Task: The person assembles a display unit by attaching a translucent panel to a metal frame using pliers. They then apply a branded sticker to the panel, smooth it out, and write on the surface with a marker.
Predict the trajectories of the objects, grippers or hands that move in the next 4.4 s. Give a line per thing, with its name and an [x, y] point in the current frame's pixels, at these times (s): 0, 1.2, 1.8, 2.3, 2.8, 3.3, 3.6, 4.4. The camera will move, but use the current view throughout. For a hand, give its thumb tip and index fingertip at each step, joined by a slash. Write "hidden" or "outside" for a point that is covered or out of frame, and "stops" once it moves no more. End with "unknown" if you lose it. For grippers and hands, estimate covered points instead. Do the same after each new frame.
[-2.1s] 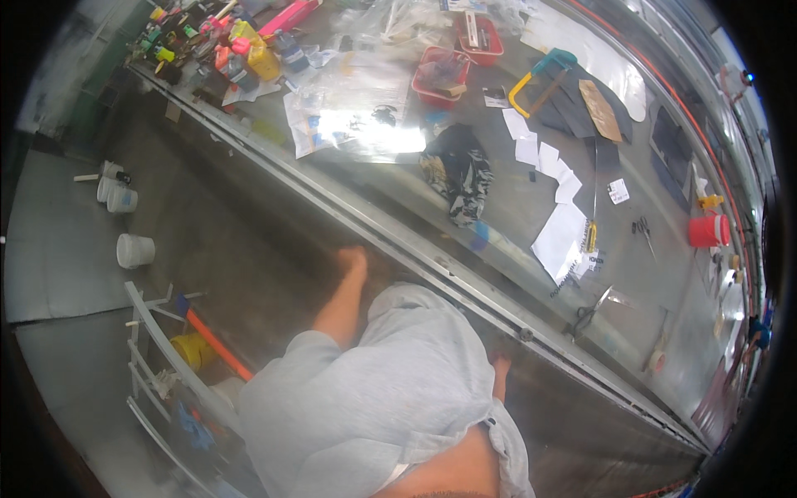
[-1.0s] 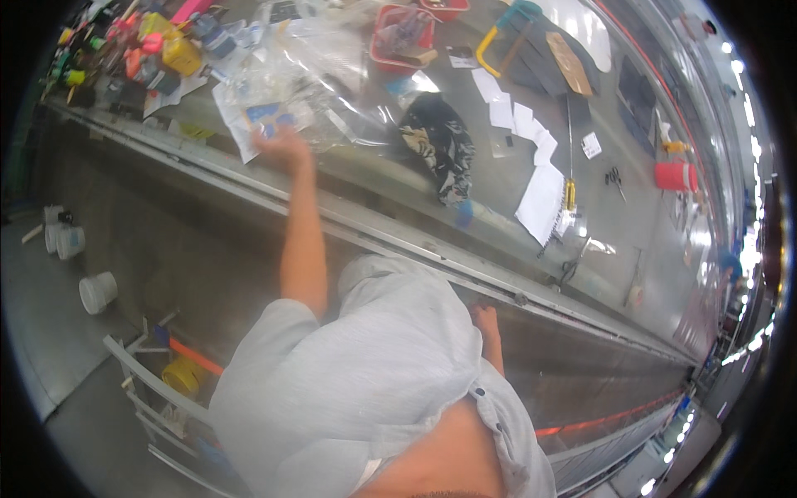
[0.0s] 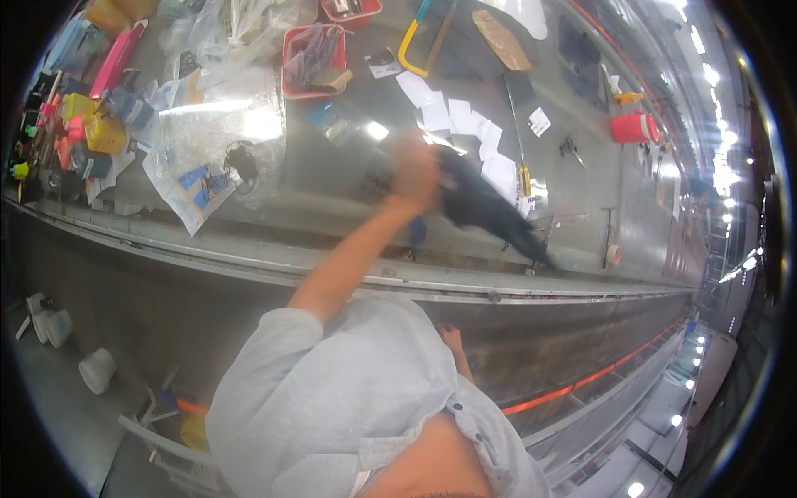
black and silver marker: hidden hidden [482, 269] [420, 391] [419, 418] [424, 475] [426, 487] [431, 486]
dark camouflage cloth: [473, 203] [420, 181] [420, 181] [420, 181] hidden hidden hidden hidden
left hand: [433, 164]/[435, 154] [361, 174]/[340, 157] [349, 164]/[329, 149] [351, 150]/[343, 141] [466, 400]/[467, 396] [432, 463]/[428, 459] [433, 475]/[432, 472] [448, 468]/[450, 470]
right hand: [441, 328]/[439, 326] outside [490, 258]/[491, 247] [419, 386]/[414, 388] [413, 417]/[412, 414] [430, 477]/[430, 475] [431, 493]/[433, 490] [435, 481]/[433, 484]

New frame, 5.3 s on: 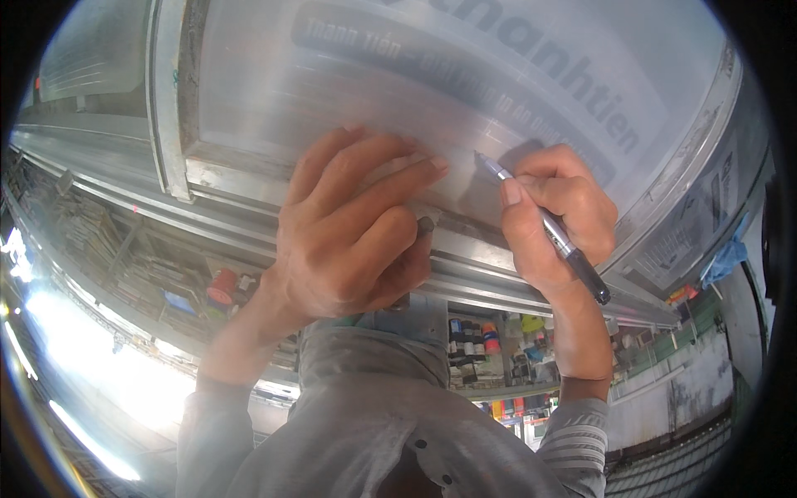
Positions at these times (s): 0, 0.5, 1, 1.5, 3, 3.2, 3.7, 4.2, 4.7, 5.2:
black and silver marker: [545, 225] [544, 226] [543, 226] [540, 224] [639, 93] [636, 91] [639, 94] [648, 97] [684, 207] [585, 456]
small dark marker cap: [423, 227] [423, 228] [423, 227] [422, 228] [396, 241] [396, 240] [395, 244] [397, 243] [384, 207] [407, 236]
left hand: [400, 230]/[387, 232] [400, 228]/[385, 235] [399, 225]/[385, 235] [399, 226]/[385, 234] [391, 235]/[371, 245] [390, 236]/[370, 248] [392, 239]/[369, 251] [392, 238]/[373, 248] [395, 204]/[406, 177] [465, 296]/[499, 264]

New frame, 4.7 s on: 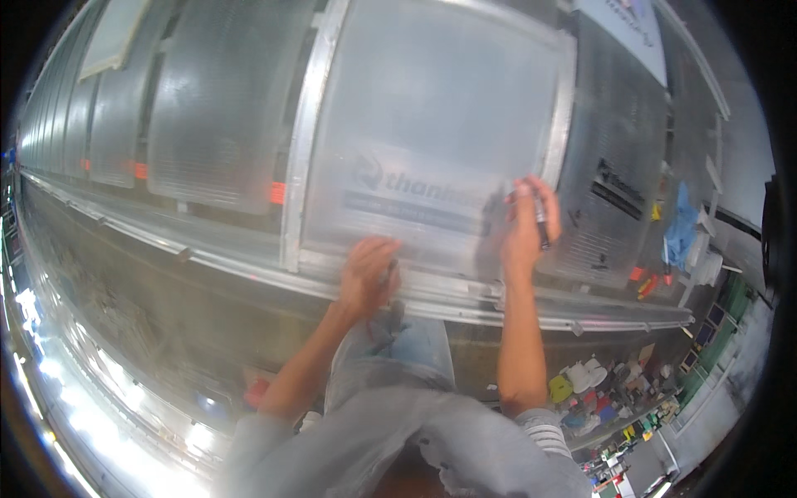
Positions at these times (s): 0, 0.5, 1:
black and silver marker: [539, 217] [487, 327] [461, 289]
small dark marker cap: [389, 270] [397, 272] [408, 275]
left hand: [394, 269]/[396, 254] [410, 271]/[412, 253] [407, 278]/[412, 267]
right hand: [523, 191]/[525, 179] [458, 310]/[462, 309] [437, 286]/[441, 287]

